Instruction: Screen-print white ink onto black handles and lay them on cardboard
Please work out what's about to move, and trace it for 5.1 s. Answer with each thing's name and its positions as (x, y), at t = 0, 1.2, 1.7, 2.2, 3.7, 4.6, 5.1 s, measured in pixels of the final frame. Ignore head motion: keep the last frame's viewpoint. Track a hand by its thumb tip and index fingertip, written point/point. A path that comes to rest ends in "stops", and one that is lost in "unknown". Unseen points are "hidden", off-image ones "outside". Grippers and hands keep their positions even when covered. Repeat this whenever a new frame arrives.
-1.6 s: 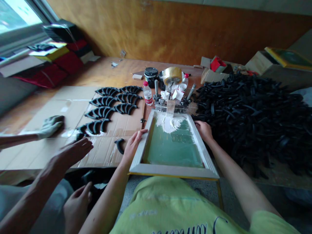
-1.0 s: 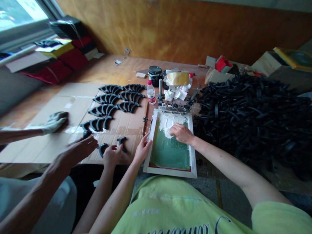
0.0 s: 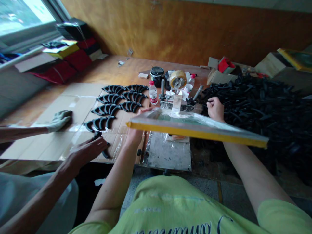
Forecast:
screen-printing frame with green mesh and yellow edge: (184, 124) (181, 116) (186, 115) (177, 140) (179, 141) (191, 116) (191, 116)
curved black handle: hidden (213, 137) (176, 133) hidden hidden (163, 142) (162, 143)
left hand: (142, 110)/(149, 111) (136, 141)/(130, 141) (142, 109)/(146, 108) (145, 126)/(152, 126) (145, 125)/(150, 125) (117, 148)/(113, 151) (163, 143)/(164, 147)
right hand: (205, 105)/(205, 102) (213, 141)/(212, 138) (181, 133)/(178, 131) unknown

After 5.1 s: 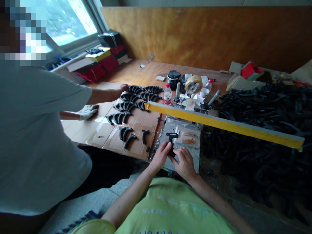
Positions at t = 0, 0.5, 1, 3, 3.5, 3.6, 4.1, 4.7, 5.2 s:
screen-printing frame with green mesh and yellow edge: (207, 120) (207, 120) (207, 120) (189, 140) (180, 146) (180, 146) (181, 147) (196, 124) (201, 121)
small wooden squeegee: (191, 104) (191, 104) (191, 104) (191, 104) (183, 120) (182, 127) (181, 136) (190, 106) (190, 106)
curved black handle: (171, 142) (143, 137) (141, 126) stops
curved black handle: hidden hidden (224, 140) hidden hidden hidden hidden (185, 135) (185, 135)
left hand: (172, 143)/(173, 147) (143, 139)/(144, 141) (142, 124)/(141, 125) (151, 121)/(153, 122) (162, 139)/(162, 133) (162, 139)/(162, 134) (162, 139)/(161, 134) (159, 109)/(165, 111) (175, 141)/(176, 144)
right hand: (171, 156)/(172, 153) (189, 150)/(189, 145) (222, 138)/(221, 136) (212, 130)/(210, 131) (185, 125)/(186, 123) (186, 130)/(186, 131) (187, 138)/(184, 137) (217, 117)/(215, 115) (190, 139)/(190, 138)

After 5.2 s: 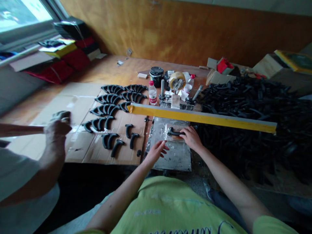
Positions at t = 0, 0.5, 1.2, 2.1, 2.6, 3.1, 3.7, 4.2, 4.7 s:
screen-printing frame with green mesh and yellow edge: (190, 117) (190, 117) (190, 117) (188, 117) (178, 145) (173, 137) (172, 135) (170, 137) hidden
small wooden squeegee: (175, 101) (175, 101) (175, 101) (175, 101) (175, 101) (166, 114) (169, 114) (168, 120) (172, 122)
curved black handle: (175, 133) (135, 122) (138, 123) stops
curved black handle: hidden hidden (201, 132) (174, 133) hidden hidden hidden hidden hidden
left hand: (166, 141)/(168, 142) (140, 121)/(139, 126) (145, 137)/(143, 138) (143, 112)/(143, 116) (150, 127)/(153, 126) (152, 142)/(150, 135) stops
right hand: (180, 135)/(180, 134) (193, 137)/(191, 134) (201, 134)/(203, 130) (181, 134)/(176, 132) (202, 119)/(199, 113) (174, 114)/(173, 101) (173, 115)/(172, 111) (171, 120)/(173, 119) (174, 121)/(176, 121)

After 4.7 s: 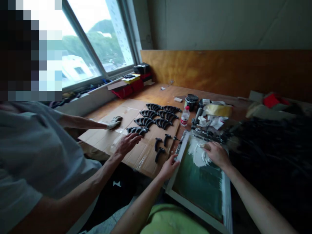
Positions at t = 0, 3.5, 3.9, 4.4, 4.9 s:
screen-printing frame with green mesh and yellow edge: hidden (210, 162) (198, 175) (199, 175) (203, 177)
small wooden squeegee: (206, 149) (217, 135) (211, 145) (208, 155) (214, 137)
right hand: (206, 148)/(208, 149) (242, 162)/(236, 158) (208, 147)/(207, 145) (209, 161)/(205, 161) (215, 139)/(216, 129)

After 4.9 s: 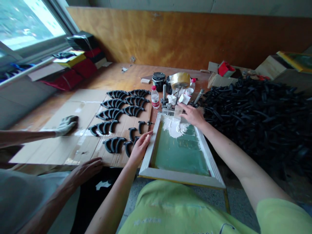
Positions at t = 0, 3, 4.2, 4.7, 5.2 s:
screen-printing frame with green mesh and yellow edge: (179, 148) (189, 127) (193, 118) stops
small wooden squeegee: (178, 112) (179, 105) stops
curved black handle: hidden (179, 136) hidden hidden (160, 158)
white wiping tissue: hidden hidden (188, 92) (190, 96) (184, 111)
left hand: (150, 135)/(153, 133) (148, 114)/(154, 115) unknown
right hand: (183, 113)/(182, 104) (191, 134)/(189, 131) (188, 96)/(188, 94) (192, 96)/(191, 96) unknown

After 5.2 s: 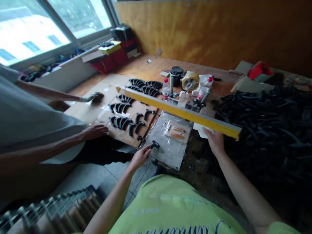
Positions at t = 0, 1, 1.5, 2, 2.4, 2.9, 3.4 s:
curved black handle: (153, 146) (149, 149) (148, 148) (151, 147) (153, 143) (183, 152) (194, 142)
white wiping tissue: (189, 109) (155, 145) (152, 144) (160, 143) (170, 142) (208, 136) (202, 96)
left hand: (151, 150)/(152, 146) (146, 151)/(147, 146) (146, 151)/(147, 146) (143, 153)/(145, 147) (146, 149)/(150, 146) (184, 155)/(182, 156) (198, 142)/(195, 145)

